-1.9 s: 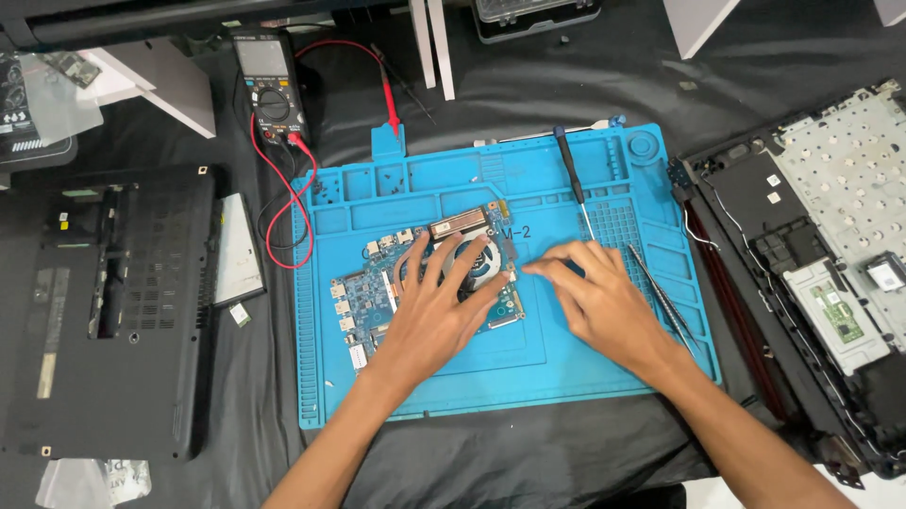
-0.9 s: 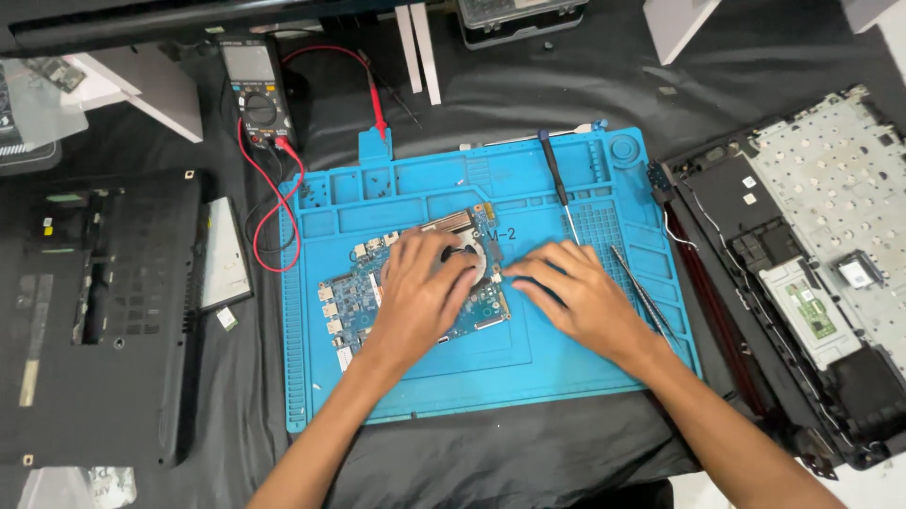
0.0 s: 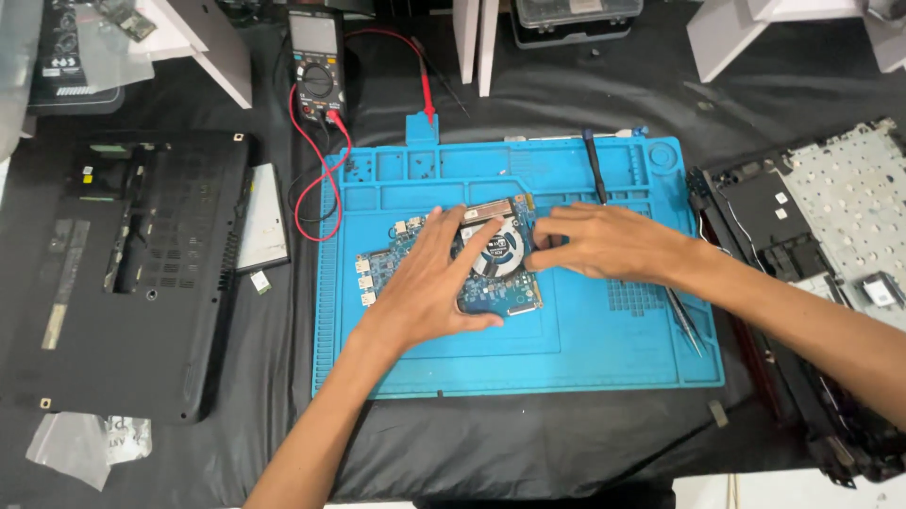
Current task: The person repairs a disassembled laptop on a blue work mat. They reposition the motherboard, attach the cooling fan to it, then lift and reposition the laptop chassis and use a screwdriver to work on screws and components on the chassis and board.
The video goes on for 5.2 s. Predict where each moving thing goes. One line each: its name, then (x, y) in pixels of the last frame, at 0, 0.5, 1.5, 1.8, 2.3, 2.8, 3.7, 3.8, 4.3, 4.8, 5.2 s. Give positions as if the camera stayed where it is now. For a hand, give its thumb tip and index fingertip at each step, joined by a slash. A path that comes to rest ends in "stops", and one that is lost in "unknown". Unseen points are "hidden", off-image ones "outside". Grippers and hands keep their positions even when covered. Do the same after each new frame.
blue laptop motherboard with cooling fan: (447, 277) (450, 274) (448, 278) (447, 276) (483, 227) (473, 226) (461, 251) (459, 252) (479, 246) stops
laptop chassis with metal keyboard plate: (824, 283) (824, 283) (824, 283) (824, 283) (824, 283) (824, 283) (824, 283) (824, 283) (824, 283) (850, 299) (852, 312)
left hand: (496, 327)/(496, 217) (500, 331)/(492, 220) (500, 338)/(489, 217) (503, 325)/(499, 223) (376, 227)/(381, 218) (368, 234)/(368, 226) (379, 237)/(368, 228) (380, 238)/(366, 223) (576, 295)/(583, 280) (732, 301)/(710, 273) (739, 313)/(721, 293)
right hand: (560, 267)/(532, 264) (555, 265)/(522, 273) (542, 227)/(536, 197) (532, 243)/(515, 207) (563, 201)/(547, 172) (559, 198)/(542, 172) (568, 212)/(550, 183) (577, 214)/(565, 180) (821, 175)/(815, 152) (903, 195)/outside (880, 215)/outside

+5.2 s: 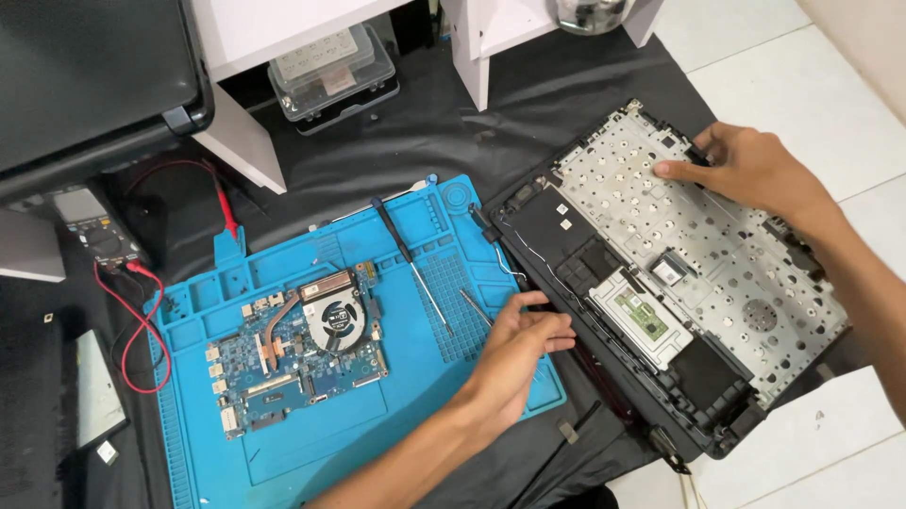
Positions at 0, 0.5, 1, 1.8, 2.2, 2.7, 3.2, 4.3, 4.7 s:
blue laptop motherboard with cooling fan: (297, 349) (297, 349) (297, 349) (361, 321) (390, 323) (564, 198) (589, 197) (565, 217) (565, 217)
laptop chassis with metal keyboard plate: (668, 271) (650, 272) (489, 323) (257, 428) (275, 410) (287, 416) (291, 413) (289, 418) (259, 436)
left hand: (561, 316)/(552, 297) (571, 270)/(552, 256) (393, 283)/(382, 265) (93, 456)/(119, 426) (121, 430)/(141, 404) (171, 378)/(194, 357) (216, 324)/(235, 306) (256, 310)/(241, 304) (243, 314)/(240, 291)
right hand: (660, 178)/(708, 157) (666, 165)/(700, 157) (593, 183)/(598, 170) (373, 348)/(337, 269) (380, 294)/(387, 291) (625, 189)/(619, 190) (644, 195)/(643, 187) (451, 271)/(445, 251) (434, 298)/(424, 282)

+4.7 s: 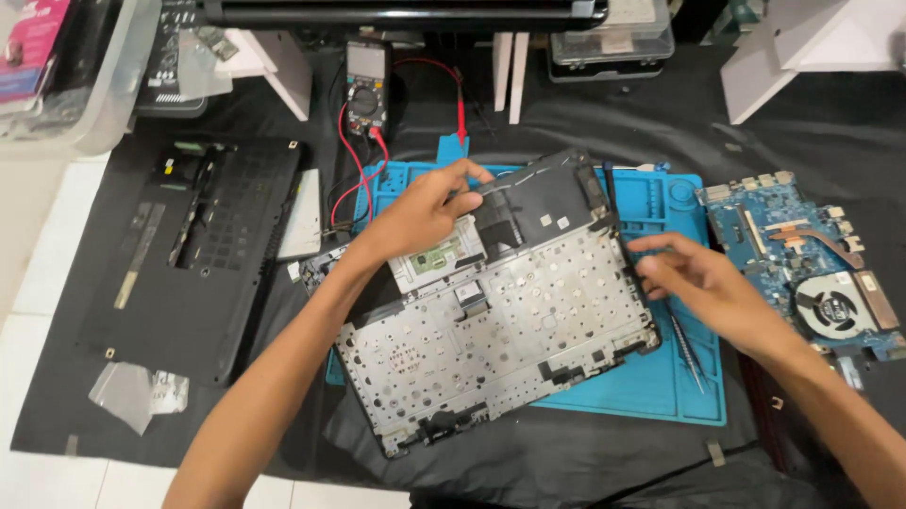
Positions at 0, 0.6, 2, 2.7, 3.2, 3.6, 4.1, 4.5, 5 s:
laptop chassis with metal keyboard plate: (484, 301) (536, 264) (491, 315) (486, 287) (482, 286) (476, 285) (477, 286) (462, 285) (470, 282)
left hand: (480, 202)/(484, 182) (422, 220)/(425, 199) (463, 415)/(476, 376) (434, 362)/(475, 332) (432, 356)/(469, 333) (430, 356)/(462, 336) (448, 413)/(469, 405) (304, 243)/(297, 232) (330, 240)/(313, 231)
right hand: (647, 268)/(632, 251) (652, 307)/(643, 295) (559, 404)/(511, 368) (566, 358)/(514, 317) (555, 348)/(509, 311) (529, 384)/(509, 341) (530, 396)/(515, 360) outside/(530, 505) outside/(575, 498)

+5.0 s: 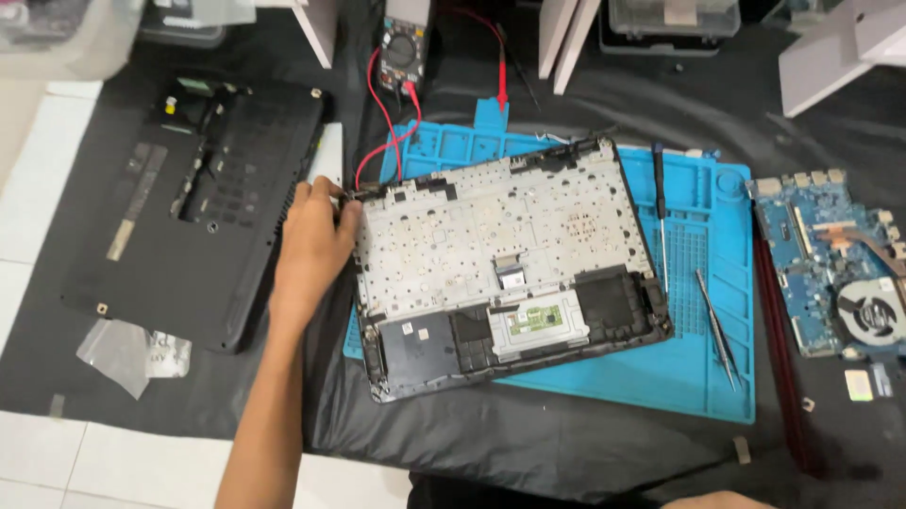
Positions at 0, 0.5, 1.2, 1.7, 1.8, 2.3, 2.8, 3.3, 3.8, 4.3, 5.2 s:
laptop chassis with metal keyboard plate: (507, 266) (510, 265) (505, 261) (508, 267) (504, 268) (514, 245) (508, 246) (509, 253) (514, 253) (518, 259) (531, 289)
screwdriver with black and blue handle: (661, 215) (661, 215) (745, 197) (728, 163) stops
left hand: (354, 204)/(335, 193) (363, 207)/(338, 182) (334, 192)/(342, 202) (329, 183)/(360, 182) (326, 186)/(364, 185) (301, 181)/(354, 179) (295, 189)/(342, 191) (311, 189)/(343, 185) (319, 177)/(344, 186) (341, 191)/(357, 193) (398, 196)/(387, 186)
right hand: outside/(601, 501) (684, 226)/(690, 200) (729, 202)/(744, 168) (656, 168)/(654, 161) (650, 145)/(632, 141) (699, 97)/(633, 113) (686, 138)/(654, 139) (672, 154)/(646, 141) (660, 153)/(641, 140) (668, 153)/(647, 144) (677, 208)/(679, 186)

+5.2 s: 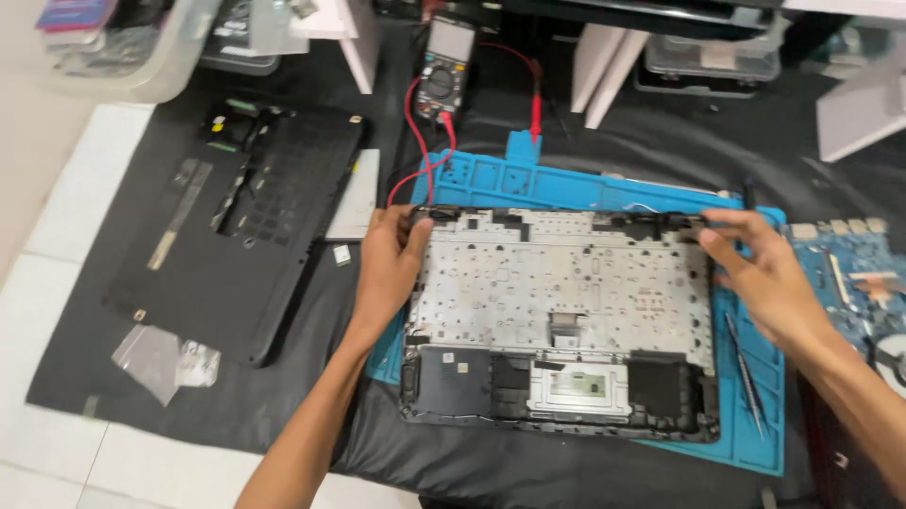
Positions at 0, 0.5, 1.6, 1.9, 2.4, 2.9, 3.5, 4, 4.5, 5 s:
screwdriver with black and blue handle: (749, 201) (749, 201) (652, 130) (608, 145) (591, 145) (620, 126) (675, 104) (613, 134) (617, 137) (626, 130)
left hand: (427, 223)/(416, 213) (417, 234)/(404, 211) (493, 179)/(504, 168) (470, 194)/(489, 178) (472, 199)/(488, 183) (507, 182)/(508, 157) (514, 172)/(526, 153) (392, 169)/(424, 145) (417, 191)/(449, 153) (413, 197)/(446, 168)
right hand: (714, 239)/(716, 216) (728, 236)/(715, 214) (650, 127)/(666, 101) (614, 149)/(630, 125) (602, 150)/(618, 129) (639, 121)/(659, 103) (692, 103)/(721, 80) (631, 136)/(655, 124) (635, 138)/(662, 119) (646, 128)/(673, 113)

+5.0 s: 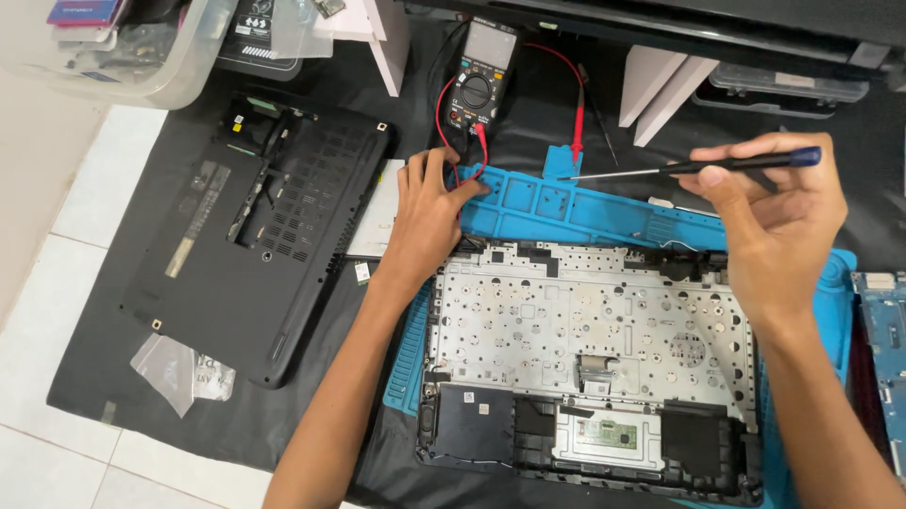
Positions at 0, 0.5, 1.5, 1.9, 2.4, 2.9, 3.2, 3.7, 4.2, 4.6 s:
screwdriver with black and blue handle: (685, 168) (695, 166) (653, 179) (653, 183) (653, 185) (665, 199) (533, 207) (475, 197) (458, 193) (446, 191)
left hand: (445, 215)/(481, 188) (452, 212)/(494, 181) (512, 213)/(519, 188) (526, 223)/(522, 207) (523, 220)/(519, 211) (451, 190)/(459, 166) (418, 235)/(446, 234) (412, 247)/(429, 243) (412, 247)/(435, 242) (425, 254)/(441, 233)
right hand: (708, 166)/(741, 153) (710, 170)/(744, 152) (675, 183)/(699, 161) (683, 182)/(706, 161) (679, 187)/(706, 166) (669, 205)/(779, 152) (548, 212)/(593, 162) (486, 202)/(513, 153) (457, 208)/(486, 144) (451, 175)/(459, 140)

